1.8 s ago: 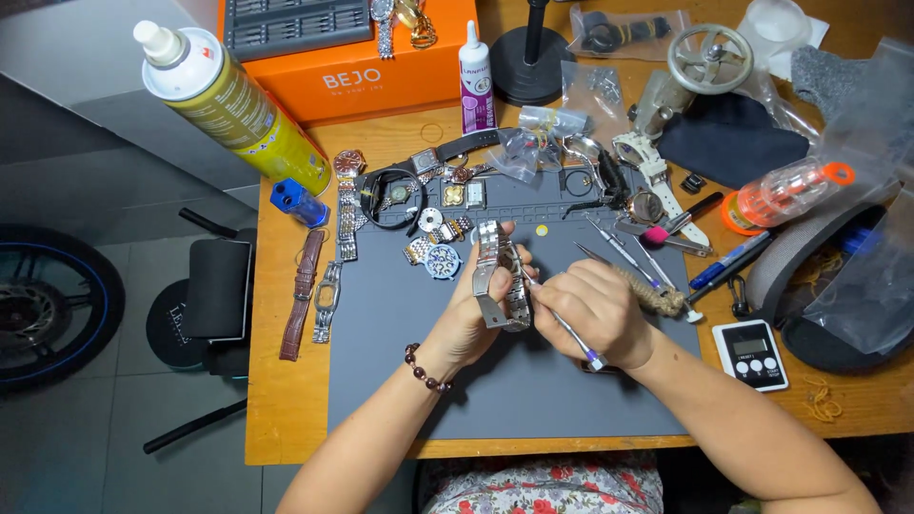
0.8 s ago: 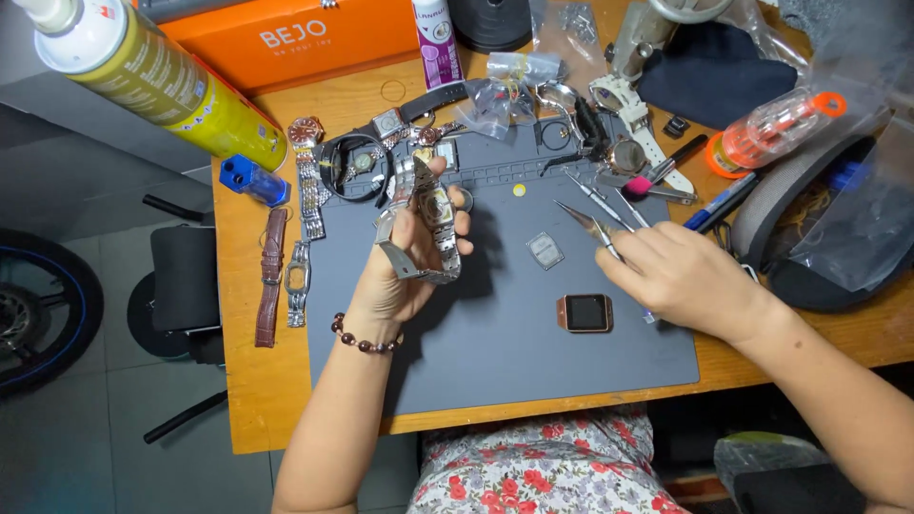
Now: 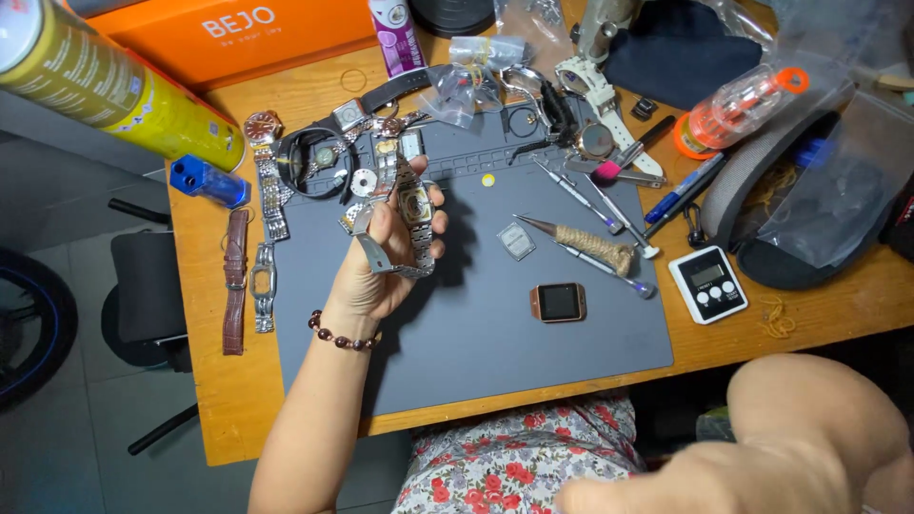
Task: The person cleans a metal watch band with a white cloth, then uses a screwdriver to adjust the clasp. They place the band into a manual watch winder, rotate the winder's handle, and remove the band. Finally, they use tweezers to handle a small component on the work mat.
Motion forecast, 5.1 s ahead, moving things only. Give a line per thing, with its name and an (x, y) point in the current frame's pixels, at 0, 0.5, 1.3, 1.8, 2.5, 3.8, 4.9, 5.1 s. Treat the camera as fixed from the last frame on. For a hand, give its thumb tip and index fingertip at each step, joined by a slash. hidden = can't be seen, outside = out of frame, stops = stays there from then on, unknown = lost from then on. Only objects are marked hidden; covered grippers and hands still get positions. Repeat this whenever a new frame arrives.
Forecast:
silver metal-band wristwatch: (404, 217) (401, 214) (421, 224) (441, 235) (442, 237) (472, 223) stops
square metal watch case back: (516, 240) (516, 240) (514, 246) (462, 224) (444, 237) hidden hidden hidden
left hand: (378, 204)/(422, 162) (380, 205)/(419, 165) (405, 212)/(437, 172) (441, 226)/(460, 180) (449, 227)/(468, 198) (480, 252)/(456, 195) (465, 240)/(453, 188) (459, 240)/(452, 191)
right hand: (607, 438)/(592, 411) (551, 242)/(559, 220) (524, 262)/(516, 229) (490, 213)/(484, 193) (465, 228)/(450, 225) (486, 213)/(473, 192) (479, 199)/(473, 190) (477, 200)/(470, 189)

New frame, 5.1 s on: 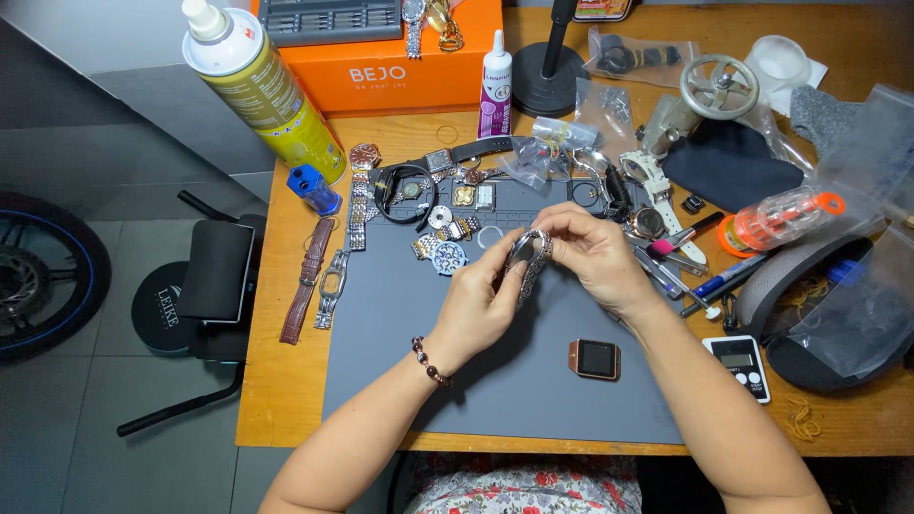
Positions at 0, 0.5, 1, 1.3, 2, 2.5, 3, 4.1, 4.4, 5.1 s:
silver metal-band wristwatch: (528, 260) (527, 259) (514, 268) (502, 273) (510, 252) (515, 262) (504, 268) (480, 258) (487, 261) (503, 265)
square metal watch case back: hidden hidden hidden hidden hidden hidden hidden (538, 218) (512, 240) (511, 244)
left hand: (518, 270)/(520, 229) (515, 269)/(515, 230) (508, 248)/(529, 236) (500, 254)/(529, 245) (504, 262)/(504, 227) (514, 269)/(517, 242) (517, 262)/(522, 240) (476, 222)/(496, 213) (481, 229)/(501, 215) (492, 238)/(514, 220)
right hand: (537, 241)/(532, 231) (532, 249)/(526, 234) (546, 242)/(544, 227) (561, 228)/(556, 217) (527, 266)/(514, 247) (530, 264)/(526, 255) (529, 261)/(528, 224) (555, 222)/(560, 224) (523, 248)/(529, 246) (510, 255)/(518, 254)

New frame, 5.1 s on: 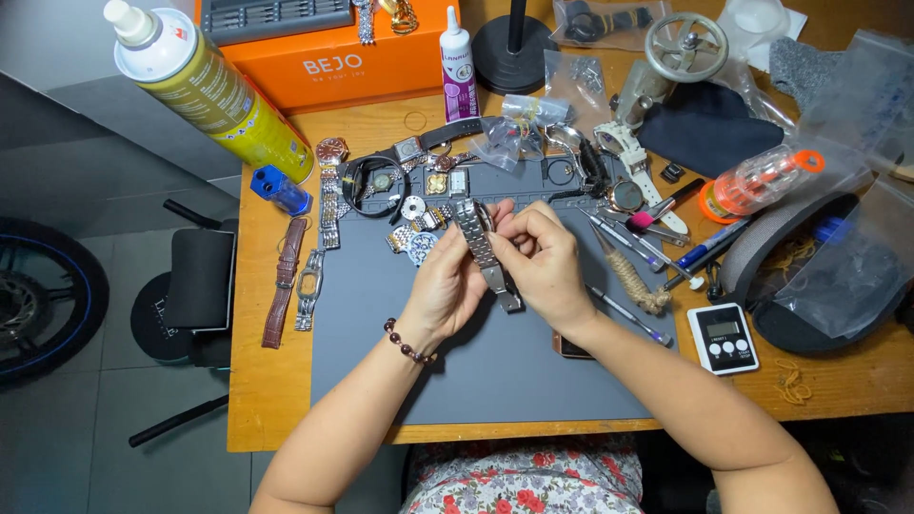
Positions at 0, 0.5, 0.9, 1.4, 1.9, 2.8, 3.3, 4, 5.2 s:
silver metal-band wristwatch: (483, 250) (468, 245) (464, 250) (467, 247) (506, 255) (504, 247) (500, 264) (508, 257) (634, 208)
left hand: (469, 224)/(492, 203) (457, 222)/(487, 206) (454, 223)/(485, 212) (464, 224)/(486, 215) (504, 258)/(503, 240) (496, 258)/(495, 232) (496, 247)/(512, 254) (503, 248)/(516, 252) (620, 206)/(600, 228)
right hand: (489, 240)/(496, 238) (479, 250)/(490, 252) (477, 258)/(486, 259) (502, 235)/(508, 246) (512, 241)/(497, 230) (510, 234)/(499, 228) (512, 236)/(514, 246) (526, 228)/(525, 244) (700, 177)/(680, 155)

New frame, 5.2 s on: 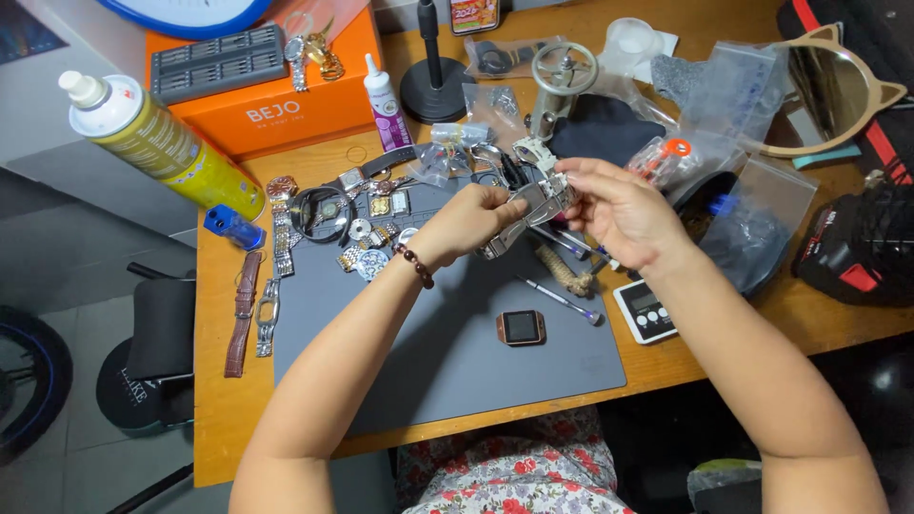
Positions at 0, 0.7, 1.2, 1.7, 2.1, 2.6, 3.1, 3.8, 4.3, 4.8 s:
silver metal-band wristwatch: (531, 208) (551, 140) (554, 123) (553, 121) (546, 121) (535, 120) (511, 142) (405, 346) (407, 341) (406, 348)
watch press with hand wheel: (560, 83) (560, 83) (560, 83) (560, 83) (560, 83) (555, 71) (559, 97) (424, 306) (445, 311) (445, 311)
left hand: (520, 208)/(509, 230) (542, 141)/(532, 146) (535, 128)/(546, 142) (535, 120)/(543, 139) (525, 123)/(534, 136) (530, 118)/(541, 133) (533, 113)/(536, 131) (421, 326)/(417, 339) (428, 323)/(427, 343) (431, 336)/(432, 345)
right hand: (574, 176)/(560, 162) (593, 105)/(590, 115) (591, 91)/(584, 101) (622, 107)/(615, 114) (585, 116)/(598, 21) (551, 87)/(549, 24) (534, 109)/(546, 64) (411, 350)/(383, 285) (502, 325)/(496, 275) (454, 354)/(449, 327)

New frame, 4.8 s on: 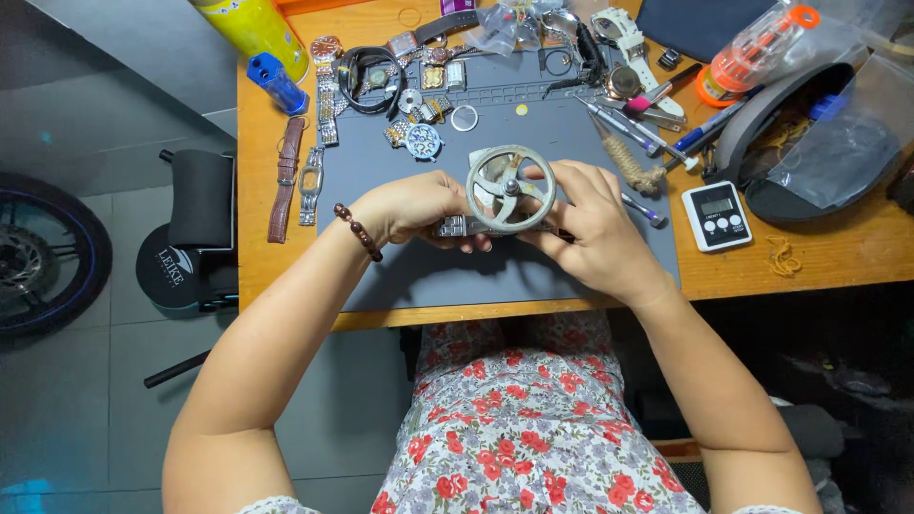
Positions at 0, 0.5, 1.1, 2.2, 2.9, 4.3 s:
silver metal-band wristwatch: (463, 226) (470, 234) (465, 221) (465, 224) (468, 213) (475, 176)
left hand: (490, 217)/(488, 229) (483, 222)/(486, 234) (470, 216)/(484, 229) (490, 253)/(473, 183) (505, 234)/(501, 188) (520, 204)/(515, 155)
right hand: (517, 234)/(518, 200) (524, 255)/(527, 237) (529, 225)/(535, 201) (518, 225)/(526, 211) (522, 212)/(532, 196) (524, 168)/(538, 157)

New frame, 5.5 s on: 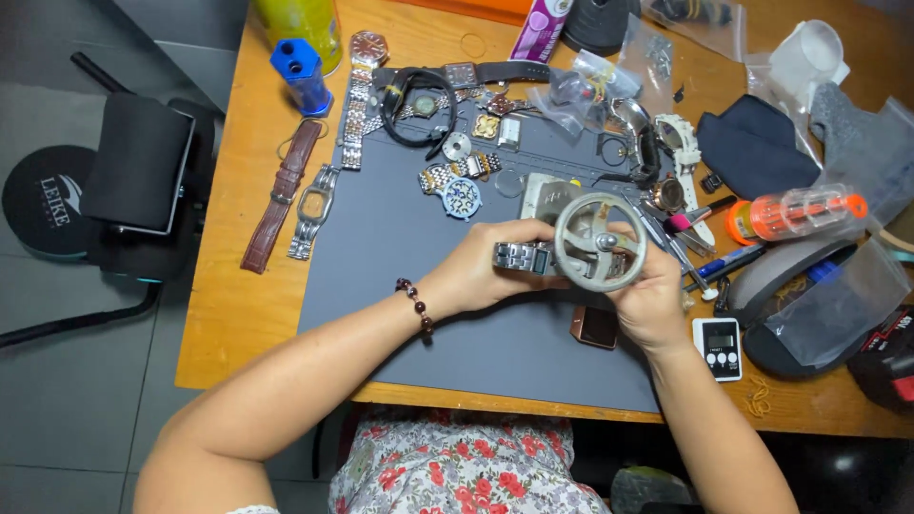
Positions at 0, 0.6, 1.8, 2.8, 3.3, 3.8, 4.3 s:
watch press with hand wheel: (591, 240) (563, 234) (548, 244) (568, 231) (573, 233) (570, 233) (571, 241)
left hand: (559, 289)/(562, 246) (536, 286)/(548, 246) (536, 291)/(542, 254) (546, 291)/(550, 255) (547, 290)/(541, 261) (550, 292)/(551, 253) (550, 293)/(554, 257)
right hand: (580, 274)/(600, 237) (618, 286)/(545, 209) (583, 256)/(576, 164) (529, 247)/(643, 236) (537, 236)/(652, 236) (541, 260)/(645, 211) (621, 285)/(575, 164)

